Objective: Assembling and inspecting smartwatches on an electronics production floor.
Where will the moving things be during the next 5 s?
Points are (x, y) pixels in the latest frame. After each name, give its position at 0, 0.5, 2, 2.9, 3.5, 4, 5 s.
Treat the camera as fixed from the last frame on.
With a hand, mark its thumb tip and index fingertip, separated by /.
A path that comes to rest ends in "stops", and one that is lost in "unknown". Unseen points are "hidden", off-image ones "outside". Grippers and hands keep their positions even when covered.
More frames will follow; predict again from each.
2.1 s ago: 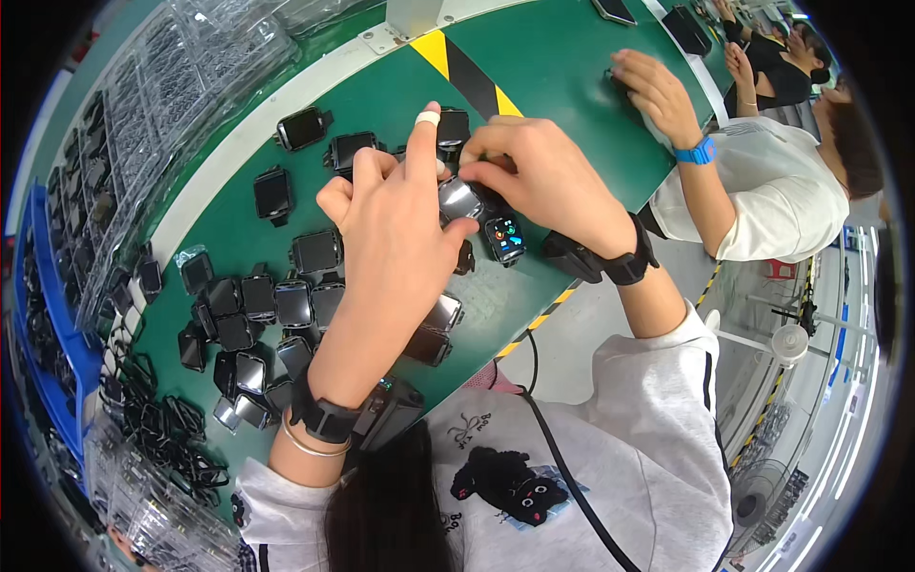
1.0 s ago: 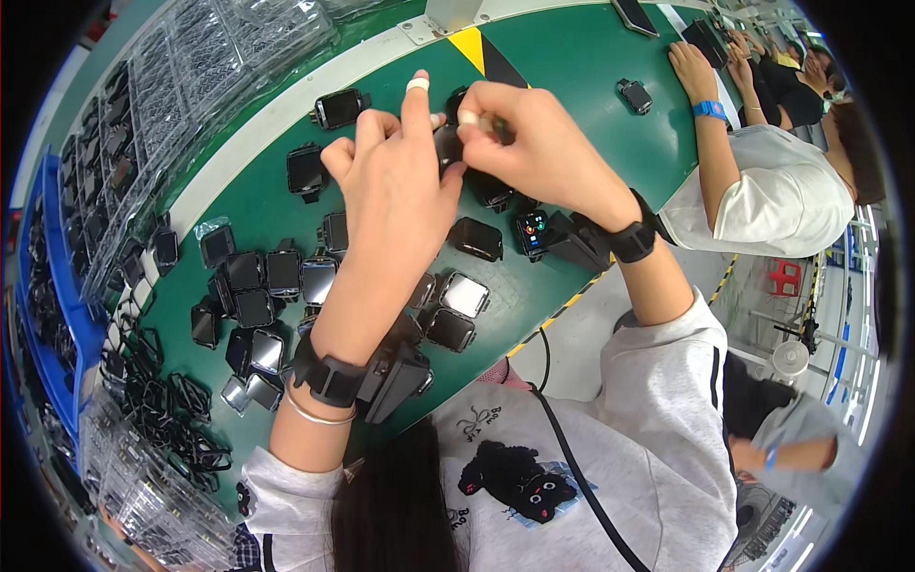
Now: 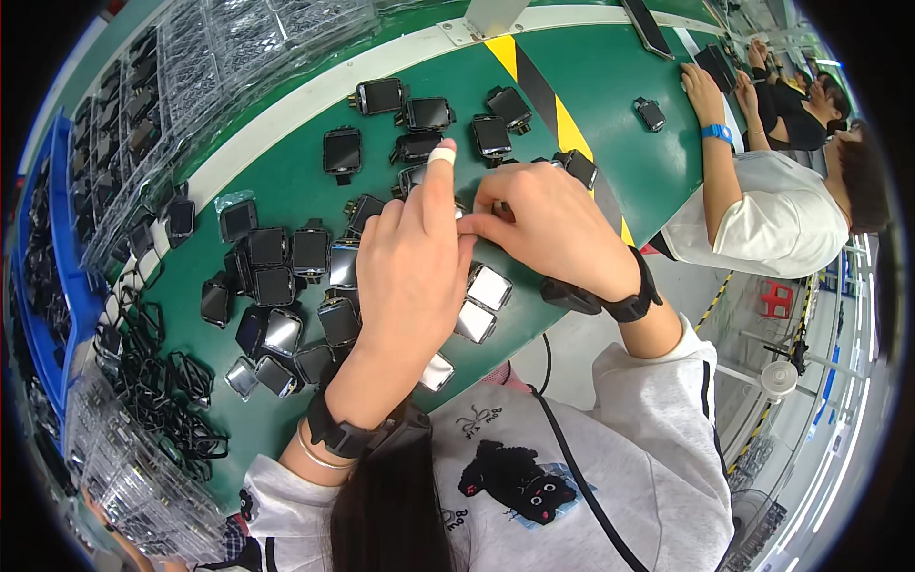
left hand: (457, 237)/(436, 146) (436, 202)/(425, 118) (439, 291)/(419, 205) (433, 308)/(405, 227) (440, 333)/(415, 266) (443, 327)/(412, 264) (382, 251)/(335, 184)
right hand: (480, 219)/(496, 203) (497, 173)/(506, 160) (447, 257)/(457, 246) (475, 281)/(479, 266) (452, 301)/(462, 287) (468, 319)/(472, 304) (428, 145)/(431, 136)

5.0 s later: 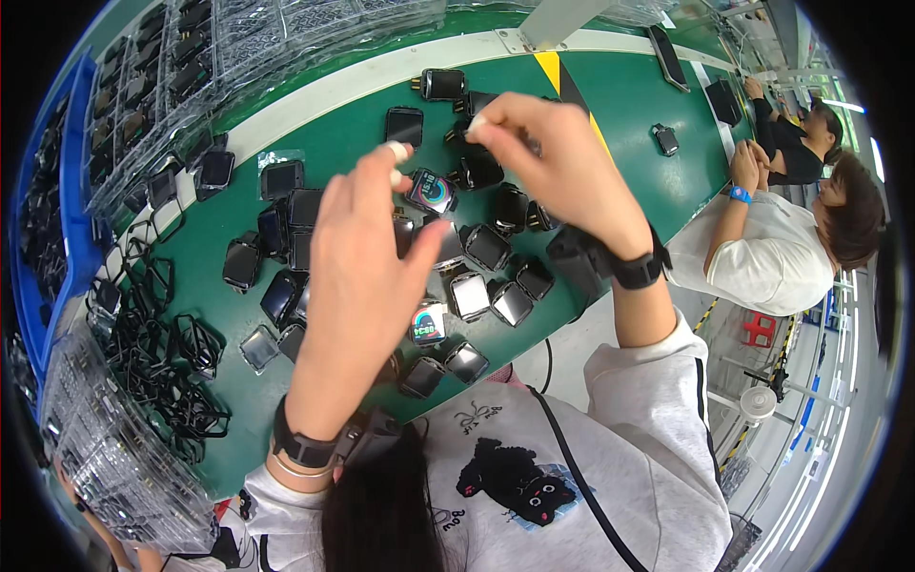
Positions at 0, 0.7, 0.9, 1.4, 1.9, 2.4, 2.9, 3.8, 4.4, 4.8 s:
black smartwatch body: (259, 347) (259, 347) (259, 347) (259, 347) (257, 351) (266, 347) (268, 346) (157, 192) hidden hidden
left hand: (430, 230)/(400, 157) (428, 343)/(422, 271) (427, 335)/(416, 268) (292, 361)/(265, 336) (262, 368)/(234, 343) (274, 355)/(251, 326) (278, 358)/(249, 335) (217, 458)/(202, 460) (223, 444)/(212, 444) (226, 450)/(214, 451)
right hand: (485, 137)/(487, 131) (462, 301)/(463, 287) (450, 304)/(459, 296) (656, 272)/(652, 264) (584, 246)/(573, 242) (599, 263)/(591, 258) (500, 289)/(480, 250) (163, 215)/(143, 177) (57, 189)/(62, 133) (64, 195)/(44, 156)

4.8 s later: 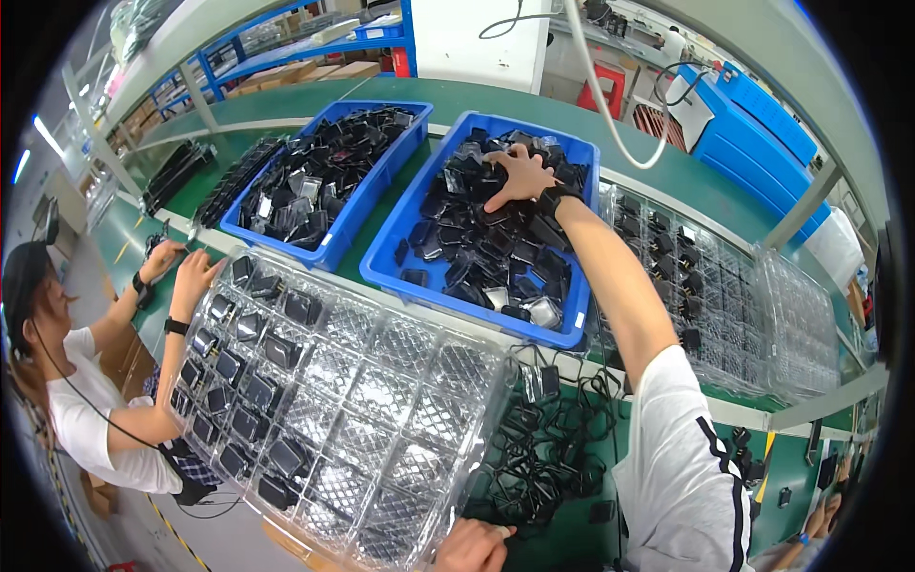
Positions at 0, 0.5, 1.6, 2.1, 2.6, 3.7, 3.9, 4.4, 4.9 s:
blue plastic bin: (489, 222) (489, 222) (489, 222) (489, 222) (489, 222) (489, 222) (489, 222) (490, 220) (516, 189)
handful of black watch covers: (503, 183) (470, 177) (567, 304) (602, 362) hidden hidden hidden hidden hidden
handful of black watch covers: hidden hidden hidden hidden (437, 232) (621, 307) (628, 374) hidden hidden
pile of black watch covers: hidden hidden hidden hidden hidden hidden hidden (496, 214) (521, 189)
left hand: (501, 536)/(508, 532) (498, 537)/(506, 531) (487, 521)/(497, 521) (491, 528)/(500, 525) (494, 529)/(503, 526) (483, 526)/(493, 526) (489, 527)/(499, 528) stops
right hand: (490, 212)/(491, 152) (479, 197)/(464, 156) (595, 331)/(565, 288) (607, 385)/(588, 339) (434, 259)/(436, 186) (623, 319)/(604, 290) (630, 415)/(623, 350) (564, 222)/(571, 231) (602, 207)/(605, 199)

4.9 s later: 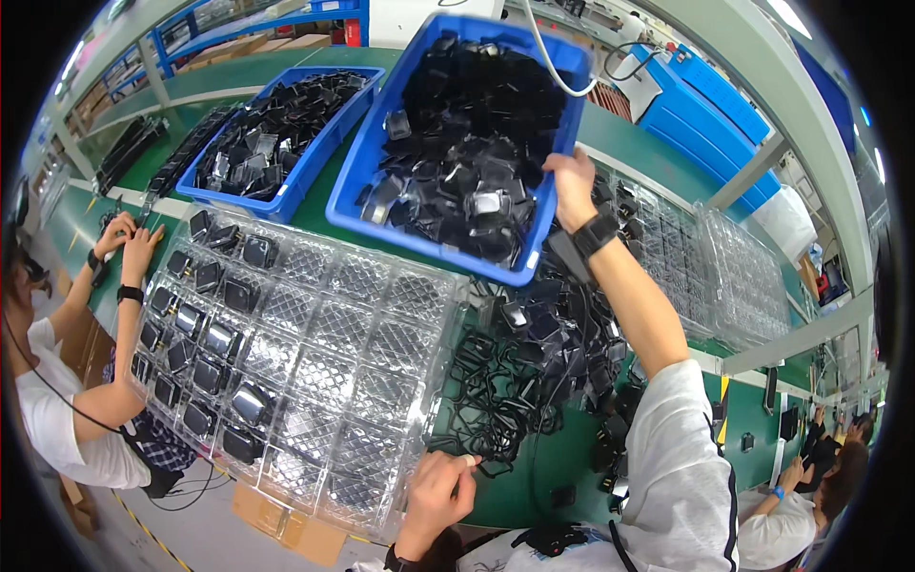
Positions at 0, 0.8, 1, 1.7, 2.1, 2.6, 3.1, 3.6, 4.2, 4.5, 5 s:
blue plastic bin: (465, 143) (530, 120) (536, 126) (547, 130) (552, 138) (562, 147) (559, 146) (586, 151) (580, 167) (609, 179) (687, 391)
pile of black watch covers: (469, 143) (508, 134) (509, 142) (493, 162) (465, 177) (450, 205) (445, 237) stops
left hand: (463, 466)/(470, 462) (466, 465)/(474, 459) (466, 466)/(475, 460) (466, 462)/(473, 457) (461, 462)/(470, 458) (460, 462)/(468, 458) (461, 461)/(469, 458) (464, 461)/(471, 456) (458, 461)/(467, 458) (460, 464)/(470, 458) (586, 395)/(526, 382)
right hand: (546, 159)/(549, 153) (593, 109)/(601, 105) (605, 108)/(613, 105) (607, 125)/(619, 124) (602, 132)/(616, 135) (611, 140)/(623, 143) (619, 136)/(631, 137) (636, 138)/(645, 141) (663, 146)/(669, 149) (691, 156)/(693, 154) (771, 317)/(765, 318)

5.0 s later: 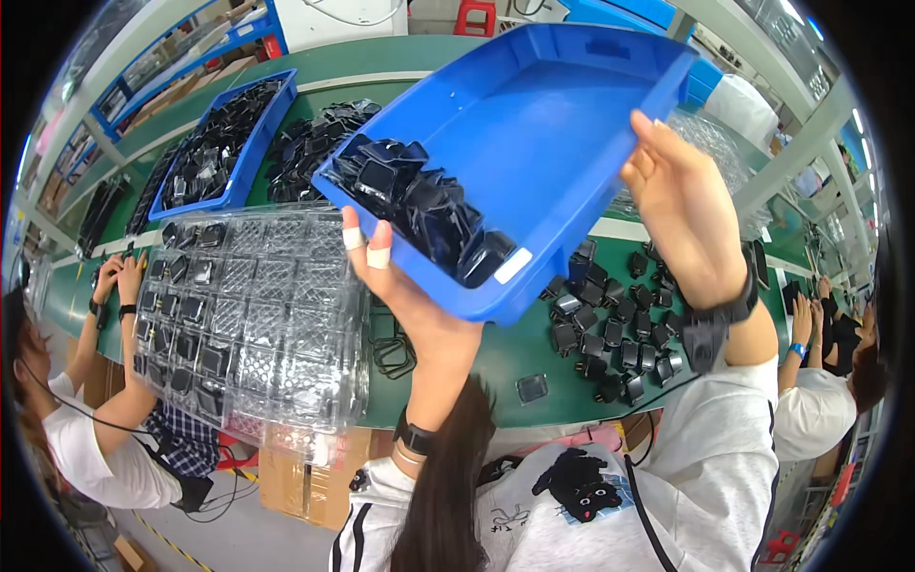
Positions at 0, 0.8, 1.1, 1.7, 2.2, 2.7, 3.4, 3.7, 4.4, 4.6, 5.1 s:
blue plastic bin: (500, 164) (516, 122) (477, 65) (458, 72) (349, 257) (387, 355) (202, 326) (138, 223) (141, 202) (142, 205) (156, 196)
blue plastic bin: (222, 146) (222, 146) (222, 146) (222, 146) (222, 146) (222, 146) (222, 146) (222, 146) (244, 133) (241, 133) (249, 130)
left hand: (489, 253)/(378, 218) (464, 218)/(342, 159) (417, 325)/(379, 302) (336, 464)/(324, 470) (314, 402)/(267, 401) (294, 436)/(267, 431) (251, 476)/(232, 437) (129, 329)/(116, 323) (135, 298)/(122, 299) (136, 299)/(127, 295) (124, 307)/(129, 293)
right hand: (646, 115)/(645, 123) (659, 125)/(600, 18) (600, 62)/outside (524, 48)/outside (627, 240)/(612, 85) (549, 377)/(542, 426) (324, 271)/(306, 311) (254, 171)/(219, 140) (272, 156)/(257, 154) (269, 157)/(261, 153) (291, 153)/(282, 149)

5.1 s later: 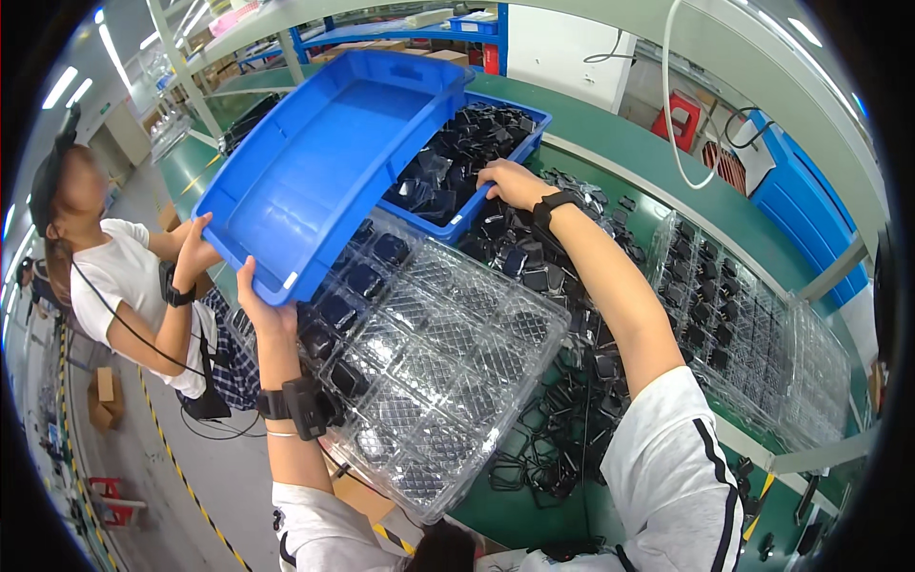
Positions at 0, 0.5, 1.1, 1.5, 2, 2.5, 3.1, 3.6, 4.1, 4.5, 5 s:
blue plastic bin: (329, 164) (366, 131) stops
blue plastic bin: (465, 160) (454, 158) (448, 154) (450, 154) (448, 156) (447, 160) (443, 161) (447, 157) (451, 157) (462, 163) (468, 165)
pile of black watch covers: (550, 243) (563, 257) (576, 251) (555, 252) (561, 244) (553, 252) (545, 249) (573, 262) (579, 265) (578, 258) (583, 269)
left hand: (243, 259)/(254, 243) (369, 220)/(357, 191) (457, 212)/(450, 206) (467, 205)/(454, 197) (465, 203)/(453, 197) (471, 206)/(461, 202) (467, 203)/(456, 201) (468, 211)/(459, 200) (480, 219)/(469, 207) (498, 230)/(486, 219) (499, 224)/(486, 216)
right hand: (487, 197)/(479, 187) (496, 215)/(497, 207) (499, 231)/(505, 226) (493, 207)/(497, 196) (572, 231)/(569, 226) (521, 207)/(518, 185) (494, 235)/(487, 227) (518, 254)/(525, 253) (502, 272)/(492, 263) (524, 222)/(545, 231) (533, 219)/(545, 218)

